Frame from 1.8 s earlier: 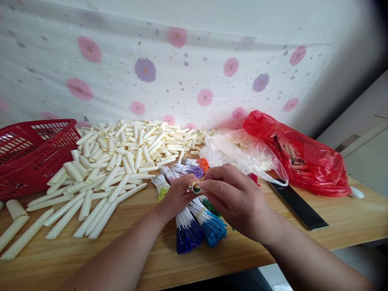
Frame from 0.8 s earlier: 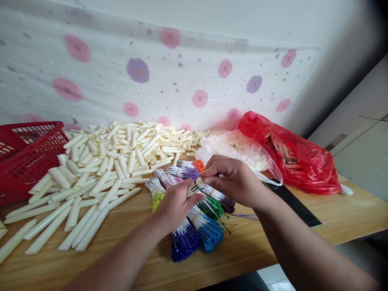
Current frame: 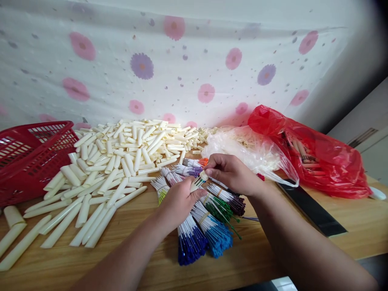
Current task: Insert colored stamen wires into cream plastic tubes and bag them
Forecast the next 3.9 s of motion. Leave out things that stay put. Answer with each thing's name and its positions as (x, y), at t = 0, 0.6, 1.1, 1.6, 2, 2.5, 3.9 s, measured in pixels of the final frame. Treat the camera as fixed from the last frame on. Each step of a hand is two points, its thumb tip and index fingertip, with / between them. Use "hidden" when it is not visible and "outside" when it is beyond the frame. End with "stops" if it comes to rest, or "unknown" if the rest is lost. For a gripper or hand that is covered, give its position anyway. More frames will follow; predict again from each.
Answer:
cream slotted plastic tube: (196, 185) (201, 183) (201, 181) (205, 182) (201, 179) (199, 179) (204, 178)
small cream plastic cap: (204, 175) (208, 176) (208, 173) (209, 173) (202, 167) (201, 166) (208, 161)
left hand: (207, 188)/(202, 187) (204, 187)/(198, 195) (206, 184)/(203, 192) (207, 183)/(206, 194) (204, 179)/(205, 189) (199, 177)/(204, 188) (202, 179)/(206, 194)
right hand: (206, 172)/(210, 175) (206, 167)/(214, 177) (208, 167)/(213, 175) (204, 166)/(212, 173) (203, 173)/(200, 165) (207, 169)/(197, 159) (211, 166)/(206, 158)

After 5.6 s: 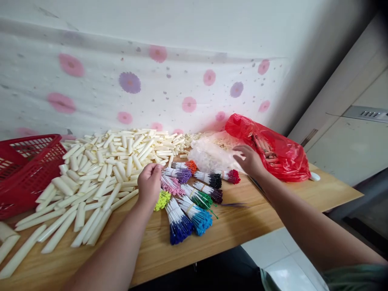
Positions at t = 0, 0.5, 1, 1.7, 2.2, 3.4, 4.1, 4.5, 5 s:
cream slotted plastic tube: hidden hidden (157, 164) (157, 164) (181, 174) (188, 177) (188, 178) stops
right hand: (235, 156)/(234, 151) (188, 166)/(186, 166) (170, 158)/(169, 155) (175, 156)/(175, 152) (189, 173)/(188, 169) (194, 173)/(195, 176) (194, 173)/(194, 176) (193, 173)/(195, 178) (194, 175)/(195, 179)

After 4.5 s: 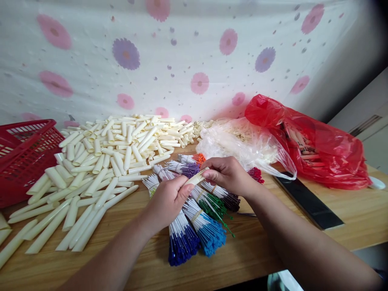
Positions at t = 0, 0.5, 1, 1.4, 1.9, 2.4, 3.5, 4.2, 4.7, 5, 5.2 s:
cream slotted plastic tube: (195, 179) (196, 182) (198, 177) (199, 183) (197, 184) (197, 185) (197, 220) (204, 254) (172, 187) (167, 165) (153, 171)
left hand: (192, 184)/(187, 196) (194, 188)/(184, 198) (193, 184)/(188, 198) (197, 189)/(188, 202) (196, 190)/(186, 200) (197, 191)/(187, 202) (203, 231)/(198, 238) (206, 254)/(195, 272) (179, 192)/(170, 213) (172, 174)/(160, 188) (154, 180)/(148, 184)
right hand: (201, 174)/(203, 178) (202, 177)/(203, 181) (207, 177)/(206, 175) (207, 177)/(212, 181) (202, 167)/(212, 181) (201, 171)/(211, 182) (198, 214)/(211, 211) (197, 220)/(213, 226) (189, 186)/(182, 175) (174, 154)/(176, 156) (163, 167)/(162, 161)

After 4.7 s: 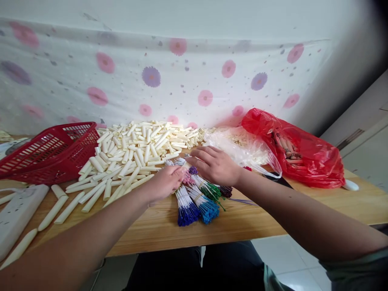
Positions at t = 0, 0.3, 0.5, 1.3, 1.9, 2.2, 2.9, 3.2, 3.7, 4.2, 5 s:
cream slotted plastic tube: (185, 167) (182, 155) (170, 161) (167, 171) (189, 171) (179, 162) (184, 179) (186, 180) (190, 173) (191, 171) (170, 157)
yellow-tipped stamen wire: hidden hidden hidden hidden hidden (190, 166) (207, 184) (198, 173) (199, 172) hidden hidden
left hand: (189, 170)/(183, 183) (185, 159)/(177, 168) (171, 166)/(165, 171) (171, 177)/(172, 175) (188, 177)/(186, 179) (191, 169)/(188, 174) (190, 173)/(191, 178) (192, 175)/(192, 180) (188, 174)/(190, 165) (187, 173)/(187, 167) (173, 160)/(171, 162)
right hand: (196, 167)/(191, 162) (186, 148)/(187, 151) (177, 159)/(176, 155) (174, 179)/(178, 179) (195, 174)/(193, 176) (194, 167)/(192, 164) (220, 193)/(216, 192) (206, 179)/(202, 179) (203, 172)/(197, 168) (202, 170)/(200, 172) (202, 161)/(198, 160)

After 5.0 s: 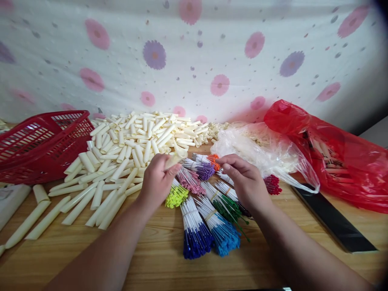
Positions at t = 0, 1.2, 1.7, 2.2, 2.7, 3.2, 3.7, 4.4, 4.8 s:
cream slotted plastic tube: (175, 159) (198, 189) (185, 174) (189, 189) (198, 193) (203, 183) (200, 178) (207, 195) (210, 196)
pink-tipped stamen wire: hidden (223, 189) (210, 185) (254, 212) (220, 196) hidden hidden hidden hidden
left hand: (179, 164)/(177, 165) (190, 187)/(199, 189) (208, 190)/(207, 195) (199, 179)/(198, 185) (206, 184)/(201, 189) (201, 185)/(200, 179) (199, 181)/(192, 176) (198, 183)/(205, 180) (198, 188)/(206, 185)
right hand: (220, 169)/(213, 167) (211, 185)/(208, 190) (213, 187)/(210, 187) (280, 235)/(292, 240) (225, 201)/(220, 199) (220, 186)/(216, 187) (219, 180)/(212, 179) (205, 164)/(205, 165) (203, 163)/(202, 166)

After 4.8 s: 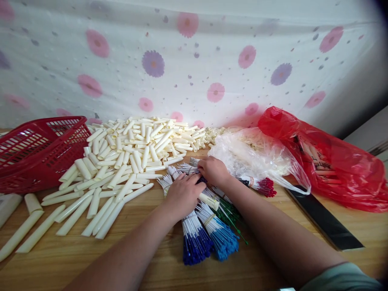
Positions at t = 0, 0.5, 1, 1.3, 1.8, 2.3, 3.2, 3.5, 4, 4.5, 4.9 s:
cream slotted plastic tube: (209, 200) (208, 196) (199, 201) (185, 185) (189, 190) (199, 194) (204, 182) (202, 181) (203, 181) (204, 180) (182, 168)
purple-tipped stamen wire: hidden (212, 171) (211, 187) (211, 186) (265, 210) (223, 196) hidden hidden hidden hidden hidden
left hand: (196, 193)/(205, 189) (198, 193)/(204, 187) (205, 188)/(207, 190) (207, 187)/(207, 195) (199, 181)/(200, 188) (207, 187)/(205, 187) (199, 185)/(197, 175) (197, 182)/(194, 174) (198, 181)/(194, 174) (197, 181)/(194, 175) (183, 171)/(180, 173)
right hand: (201, 167)/(200, 170) (221, 170)/(220, 173) (215, 191)/(210, 190) (214, 188)/(210, 188) (281, 216)/(285, 216) (229, 203)/(225, 205) (219, 183)/(216, 187) (213, 181)/(212, 183) (212, 179)/(212, 183) (216, 177)/(216, 186) (227, 159)/(221, 160)

